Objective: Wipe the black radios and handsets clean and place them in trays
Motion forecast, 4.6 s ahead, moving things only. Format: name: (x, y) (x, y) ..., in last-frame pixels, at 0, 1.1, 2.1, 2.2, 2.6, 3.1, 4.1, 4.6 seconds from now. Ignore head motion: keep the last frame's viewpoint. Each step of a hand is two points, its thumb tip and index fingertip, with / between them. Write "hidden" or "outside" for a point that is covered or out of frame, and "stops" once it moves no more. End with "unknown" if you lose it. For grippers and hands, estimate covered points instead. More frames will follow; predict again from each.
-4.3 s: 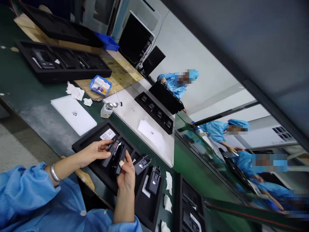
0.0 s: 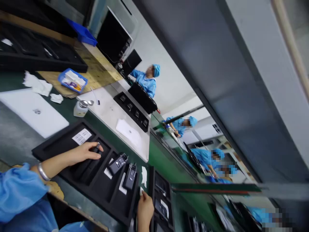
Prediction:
black handheld radio: (92, 168) hidden (95, 160) (94, 165) (94, 165) (95, 160) stops
small crumpled white wipe: hidden (80, 103) (89, 171) (83, 180) (84, 180) (90, 169) (94, 165) (88, 173)

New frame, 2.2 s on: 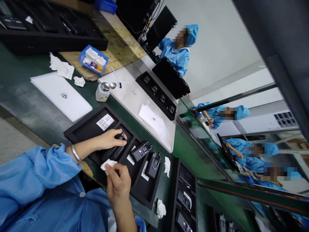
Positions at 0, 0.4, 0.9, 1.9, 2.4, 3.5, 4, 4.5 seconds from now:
black handheld radio: (110, 150) (111, 150) (111, 148) (111, 147) (113, 147) (111, 150) (111, 150) (117, 146)
black handheld radio: (117, 150) (118, 151) (119, 146) (119, 143) (120, 145) (117, 152) (118, 152) (124, 150)
small crumpled white wipe: (108, 165) (109, 165) (114, 156) (117, 151) (112, 159) hidden (172, 192) (172, 192)
left hand: (126, 142)/(127, 139) (127, 143)/(127, 139) (126, 142)/(127, 139) (127, 142)/(127, 138) (128, 142)/(127, 139) (128, 142)/(127, 138) (127, 143)/(126, 139) (119, 151)/(126, 128)
right hand: (114, 168)/(108, 160) (117, 165)/(111, 158) (116, 162)/(112, 161) (119, 160)/(114, 159) (118, 160)/(114, 158) unknown

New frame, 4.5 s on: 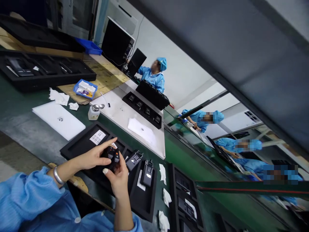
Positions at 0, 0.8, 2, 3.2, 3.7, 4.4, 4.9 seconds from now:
black handheld radio: (109, 156) (106, 167) (100, 160) (101, 160) (107, 146) (104, 120) (105, 129)
black handheld radio: (115, 159) (113, 170) (113, 164) hidden (117, 154) (124, 141) (124, 141)
left hand: (111, 159)/(116, 140) (102, 176)/(113, 150) (105, 145)/(109, 149) (103, 147)/(106, 152) (101, 142)/(102, 141) (103, 126)/(104, 120) (108, 130)/(106, 119)
right hand: (105, 168)/(117, 150) (107, 174)/(116, 159) (118, 158)/(113, 159) unknown

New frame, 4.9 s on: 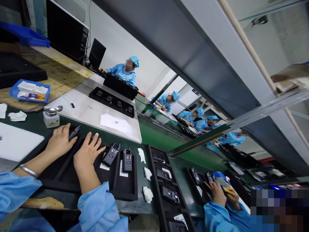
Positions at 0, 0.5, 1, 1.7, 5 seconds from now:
black handheld radio: (98, 141) (99, 140) (93, 147) stops
left hand: (75, 135)/(70, 123) (75, 137)/(70, 124) (71, 132)/(65, 124) (73, 135)/(78, 129) (91, 180)/(97, 176)
right hand: (83, 146)/(91, 133) (81, 148)/(88, 133) (127, 175)/(127, 168) (126, 176)/(125, 170) unknown

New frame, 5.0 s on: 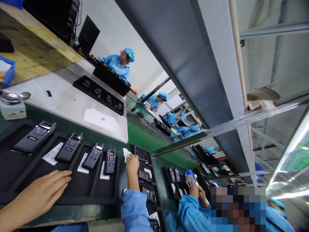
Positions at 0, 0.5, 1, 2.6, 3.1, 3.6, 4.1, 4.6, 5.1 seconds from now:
small crumpled white wipe: hidden hidden hidden (118, 143) (124, 163) stops
long crumpled white wipe: hidden hidden (127, 156) (111, 189) (127, 185) (114, 189) (103, 192) (94, 186) (82, 171)
left hand: (63, 187)/(71, 181) (63, 187)/(71, 181) (69, 179)/(74, 176) (127, 143)/(121, 146) (129, 189)/(124, 186) (112, 194)/(111, 189) (105, 188)/(100, 183) (99, 184)/(100, 178) (78, 172)/(80, 157)

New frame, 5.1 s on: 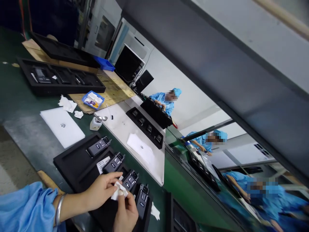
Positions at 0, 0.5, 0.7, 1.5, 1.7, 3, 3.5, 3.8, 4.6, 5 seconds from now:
black handheld radio: (98, 147) (98, 147) (98, 147) (96, 147) (97, 148) (87, 152) (88, 154) (89, 154) (89, 156) (88, 153)
long crumpled white wipe: (119, 190) (101, 160) (106, 129) (97, 118) (97, 119) (94, 144) (94, 144) (102, 144) stops
left hand: (121, 189)/(123, 174) (94, 167)/(102, 151) (86, 159)/(93, 154) (87, 159)/(93, 159) (87, 159)/(93, 160) (86, 156)/(87, 135) (86, 157)/(87, 136) (87, 158)/(88, 135) (86, 158)/(89, 138) (87, 157)/(90, 138)
right hand: (121, 192)/(121, 191) (103, 160)/(103, 158) (107, 132)/(105, 129) (100, 120)/(96, 120) (99, 120)/(95, 119) (100, 149)/(95, 148) (99, 146)/(92, 146) (106, 145)/(100, 145) (109, 153)/(100, 145) (107, 150)/(100, 145)

